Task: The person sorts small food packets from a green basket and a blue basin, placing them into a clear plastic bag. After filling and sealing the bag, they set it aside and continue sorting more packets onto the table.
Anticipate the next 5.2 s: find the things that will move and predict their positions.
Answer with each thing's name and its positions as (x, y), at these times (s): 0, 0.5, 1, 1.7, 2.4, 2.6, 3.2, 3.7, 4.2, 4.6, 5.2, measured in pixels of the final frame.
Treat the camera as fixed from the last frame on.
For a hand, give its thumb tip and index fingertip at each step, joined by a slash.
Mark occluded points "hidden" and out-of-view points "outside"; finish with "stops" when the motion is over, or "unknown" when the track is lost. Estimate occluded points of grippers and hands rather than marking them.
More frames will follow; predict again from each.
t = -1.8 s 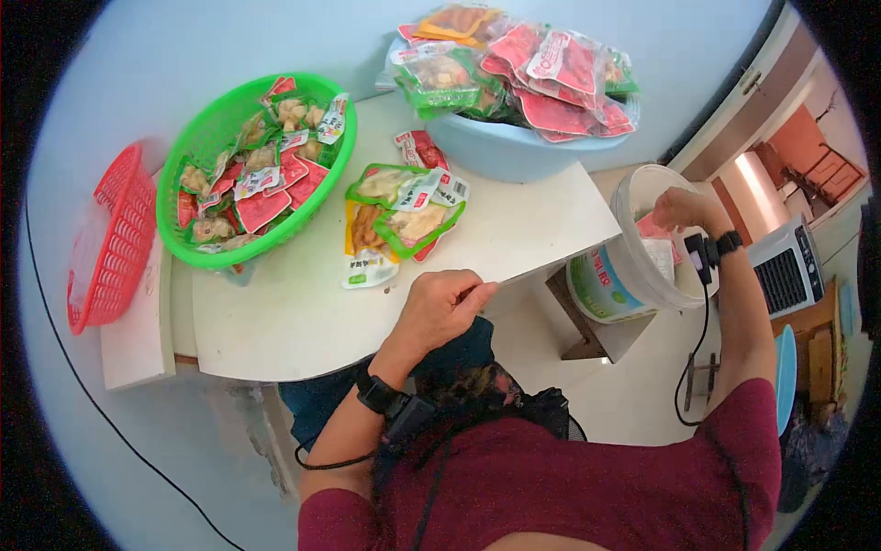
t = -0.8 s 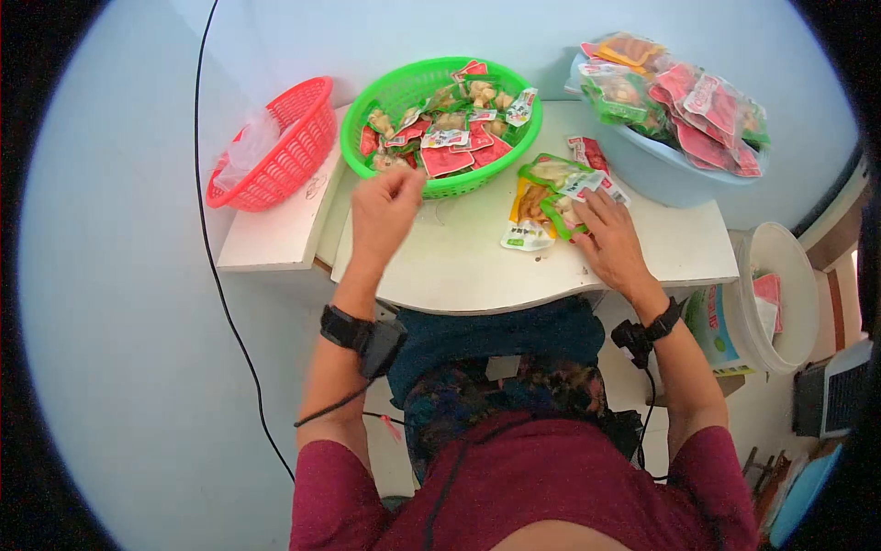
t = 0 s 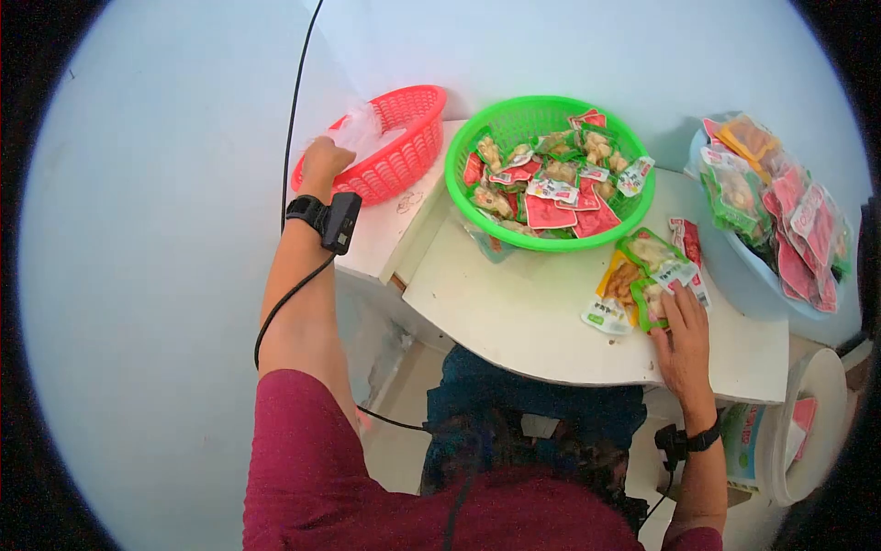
clear plastic zip bag: hidden (362, 125) (359, 116) (350, 118) (547, 332) (523, 351) (496, 373) (492, 387) (500, 406) (528, 418) (531, 424)
left hand: (353, 154)/(332, 147) (359, 155)/(350, 145) (337, 121)/(326, 107) (335, 130)/(340, 98) (481, 352)/(460, 301) (472, 382)/(457, 336) (430, 389)/(397, 343) (439, 400)/(396, 347) (444, 405)/(406, 349) (458, 422)/(433, 363) (475, 425)/(459, 366)
right hand: (658, 332)/(668, 293) (659, 334)/(666, 292) (659, 334)/(667, 293) (663, 332)/(669, 294) (597, 343)/(601, 304) (580, 356)/(560, 345) (581, 389)/(586, 392) (574, 413)/(568, 384) (583, 423)/(594, 380) (635, 380)/(612, 383) (665, 373)/(639, 375)

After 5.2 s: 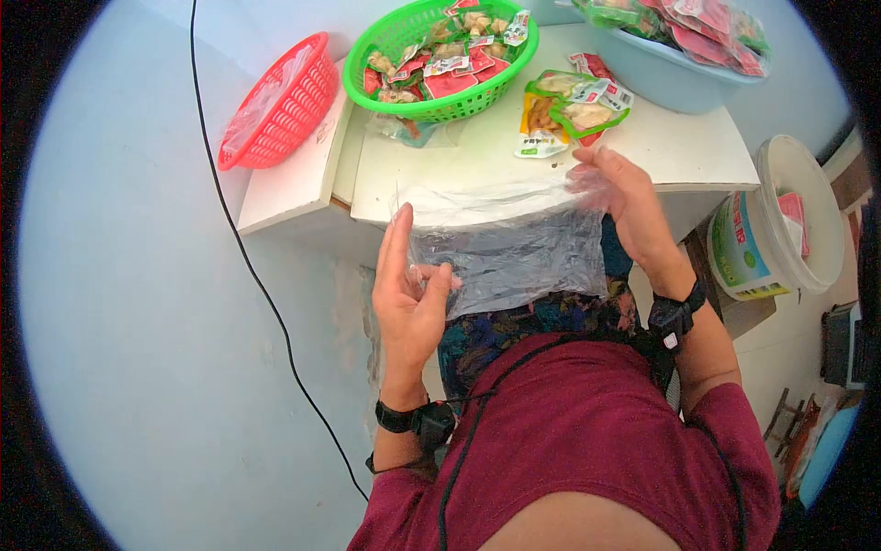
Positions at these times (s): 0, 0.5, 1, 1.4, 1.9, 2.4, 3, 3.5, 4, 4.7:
clear plastic zip bag: (498, 241) (490, 230) (468, 218) (401, 182) (484, 195) (474, 202) (451, 205) (432, 188) (433, 154) (436, 159)
left hand: (445, 268)/(403, 211) (436, 267)/(388, 212) (411, 263)/(358, 214) (416, 252)/(415, 207) (521, 285)/(522, 260) (480, 247)/(468, 226) (479, 242)/(475, 242) (455, 219)/(457, 216) (458, 168)/(456, 165) (459, 172)/(458, 171)
right hand: (604, 147)/(582, 161) (589, 169)/(575, 175) (580, 211)/(576, 196) (526, 207)/(511, 192) (525, 196)/(516, 206) (516, 214)/(511, 197) (506, 197)/(503, 181) (474, 177)/(490, 168) (569, 105)/(563, 88) (600, 102)/(588, 92)

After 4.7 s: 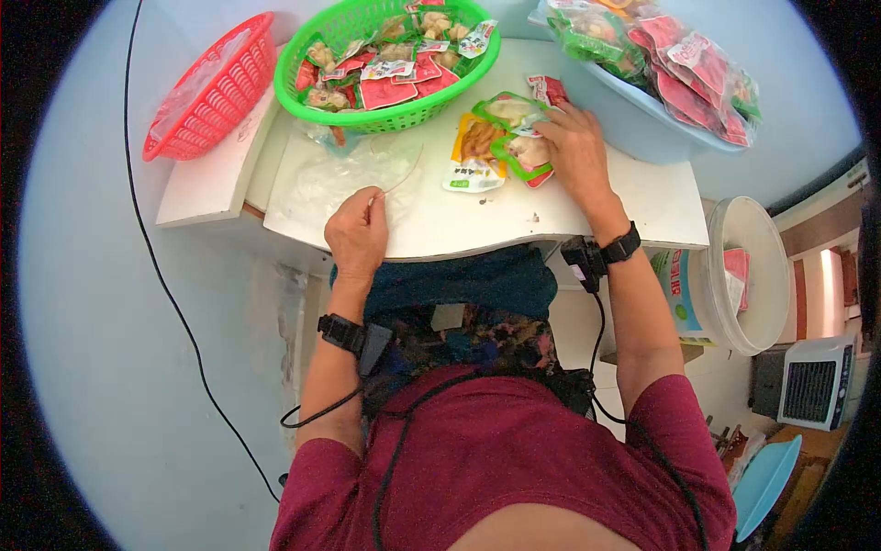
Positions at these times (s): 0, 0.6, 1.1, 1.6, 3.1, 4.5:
clear plastic zip bag: (355, 179) (340, 182) (340, 187) (345, 184) (378, 193) (374, 196)
green-edged packet of pale food: (530, 152) (544, 178) (539, 195) (525, 220) (375, 207) (350, 221)
left hand: (378, 197)/(377, 195) (376, 197)/(373, 194) (375, 204)/(374, 202) (384, 202)/(381, 200) (422, 205)/(418, 192) (420, 202)/(417, 191)
right hand: (550, 137)/(540, 124) (595, 208)/(584, 189) (580, 206)/(583, 190) (562, 220)/(556, 201) (423, 205)/(415, 195) (419, 215)/(420, 208)

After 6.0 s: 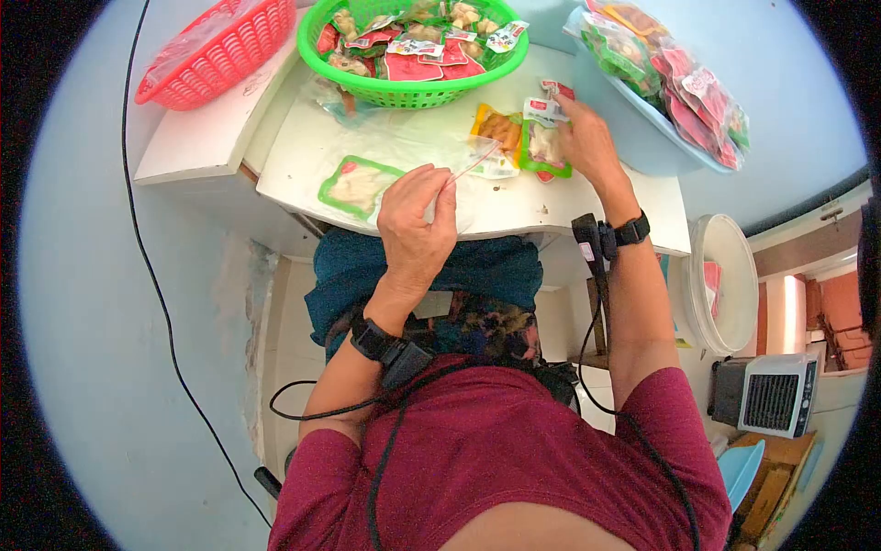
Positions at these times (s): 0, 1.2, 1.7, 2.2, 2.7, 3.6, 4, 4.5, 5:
green-edged packet of pale food: (545, 138) (562, 116) (531, 206) (474, 187) (397, 160) (391, 162) (394, 158) (385, 161) (386, 158)
right hand: (554, 126)/(558, 99) (597, 129)/(602, 128) (573, 182)/(577, 179) (508, 170)/(500, 156) (445, 162)/(436, 151) (435, 185)/(432, 177) (429, 188)/(434, 173) (442, 221)/(434, 199) (423, 219)/(411, 182)

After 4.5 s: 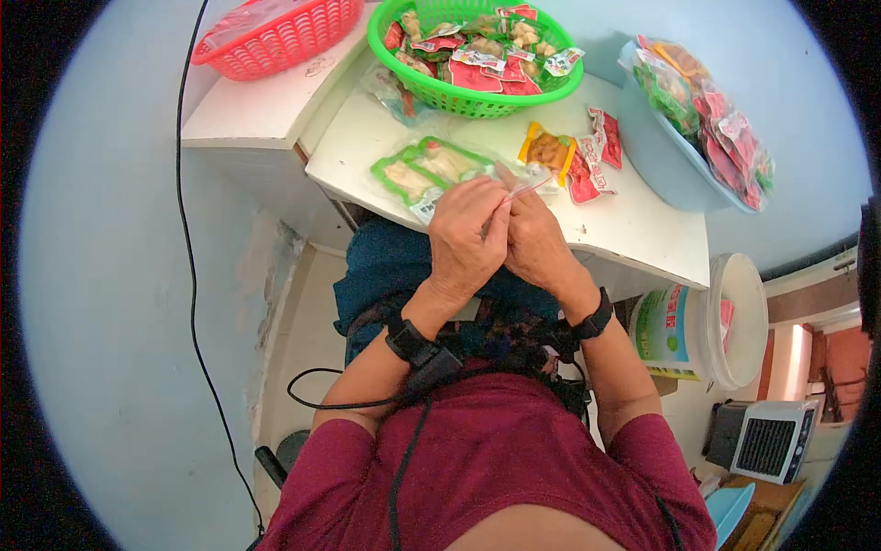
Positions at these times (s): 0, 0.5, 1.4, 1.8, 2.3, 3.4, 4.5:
clear plastic zip bag: (458, 168) (456, 171) (441, 160) (427, 146) (427, 150) (427, 151) (449, 175)
green-edged packet of pale food: (446, 161) (445, 159) (424, 141) (403, 134) (414, 146) stops
left hand: (503, 201)/(505, 190) (511, 210)/(511, 200) (490, 200)/(490, 189) (468, 173)/(466, 161) (454, 167)/(455, 159) (459, 177)/(456, 158) (435, 85)/(432, 84)
right hand: (492, 226)/(487, 204) (472, 222)/(466, 186) (435, 197)/(427, 158) (438, 202)/(423, 166) (526, 88)/(529, 84) (558, 74)/(565, 78) (553, 87)/(548, 72)

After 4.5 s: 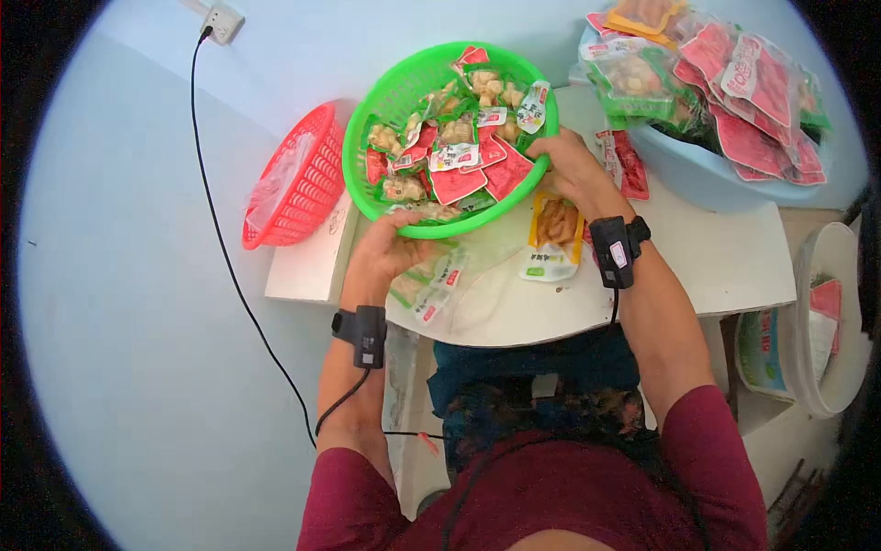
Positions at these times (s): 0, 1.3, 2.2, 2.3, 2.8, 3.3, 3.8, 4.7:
green plastic basket: (450, 141) (453, 75) (446, 67) (450, 69) (432, 73) (427, 79) (424, 80) (420, 66)
pile of red and green snack packets: (454, 147) (477, 141) (476, 149) (477, 151) (471, 157) (472, 158) (471, 162) (493, 156)
left hand: (415, 213)/(422, 203) (423, 165)/(422, 150) (407, 145)/(399, 124) (409, 146)/(398, 125) (399, 141)/(387, 126) (396, 163)/(394, 147) (401, 152)/(396, 141) (463, 82)/(468, 72)
right hand: (528, 148)/(521, 127) (528, 139)/(542, 106) (506, 165)/(542, 88) (504, 171)/(537, 91) (528, 185)/(545, 105) (534, 166)/(533, 108) (551, 153)/(545, 136) (552, 147)/(560, 137)

